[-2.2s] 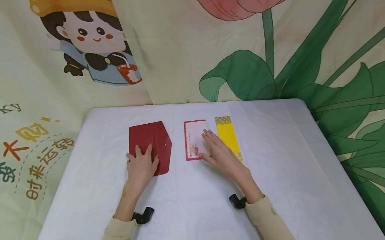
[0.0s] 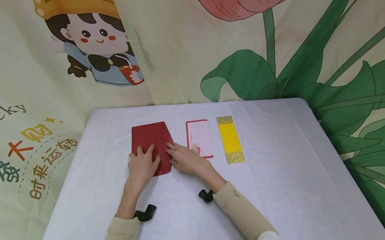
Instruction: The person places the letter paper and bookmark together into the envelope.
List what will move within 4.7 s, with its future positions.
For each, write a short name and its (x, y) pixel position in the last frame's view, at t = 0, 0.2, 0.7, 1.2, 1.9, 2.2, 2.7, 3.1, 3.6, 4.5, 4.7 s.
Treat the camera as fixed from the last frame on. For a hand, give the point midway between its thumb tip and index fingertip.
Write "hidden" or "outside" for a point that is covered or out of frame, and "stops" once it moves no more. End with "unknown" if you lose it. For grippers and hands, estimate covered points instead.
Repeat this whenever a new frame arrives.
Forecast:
left hand: (146, 151) (147, 151) (147, 151) (149, 154) (151, 162) stops
right hand: (159, 155) (159, 156) (159, 156) (159, 156) (158, 157) (160, 158) (167, 156) (178, 148) (189, 140) (194, 141) (196, 139)

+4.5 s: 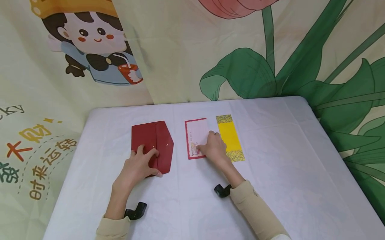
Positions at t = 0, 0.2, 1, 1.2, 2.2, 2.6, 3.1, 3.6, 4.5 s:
red-bordered white letter paper: (197, 138) (197, 139) (195, 138) (193, 138) (180, 143) (174, 144) (170, 144) (167, 144) (163, 146)
right hand: (193, 140) (196, 138) (196, 138) (194, 138) (181, 142) (175, 142) (172, 143) (168, 144) (162, 145)

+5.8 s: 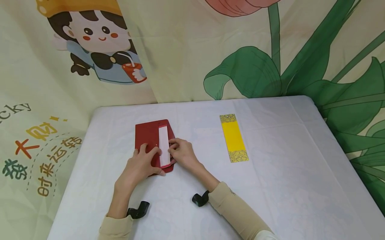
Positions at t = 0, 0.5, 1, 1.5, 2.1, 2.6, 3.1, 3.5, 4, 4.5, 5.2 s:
right hand: (160, 145) (157, 145) (155, 146) (153, 146) (155, 148) (167, 146) (181, 141) (190, 137) (204, 131) (222, 131) (221, 136)

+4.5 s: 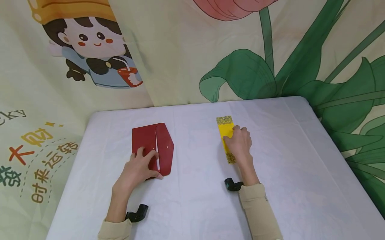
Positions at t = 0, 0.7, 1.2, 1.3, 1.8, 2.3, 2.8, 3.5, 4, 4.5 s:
yellow bookmark with patterned ends: (229, 137) (229, 137) (229, 138) (228, 138) (217, 138) (209, 137) (205, 138) (198, 141) (193, 142) (185, 144)
right hand: (218, 133) (218, 138) (219, 135) (220, 134) (215, 131) (209, 131) (203, 131) (195, 133) (190, 134) (183, 136)

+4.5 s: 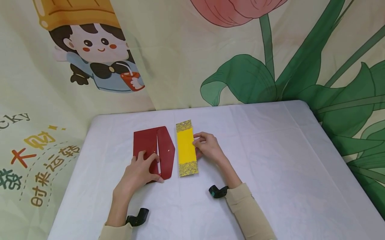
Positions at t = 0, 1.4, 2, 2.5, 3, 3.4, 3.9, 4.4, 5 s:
yellow bookmark with patterned ends: (186, 147) (174, 150) (171, 150) (168, 151) (165, 151) (164, 151) (163, 152) stops
right hand: (184, 139) (170, 142) (167, 141) (164, 143) (162, 144) (160, 145) (158, 147) (158, 149) (154, 150)

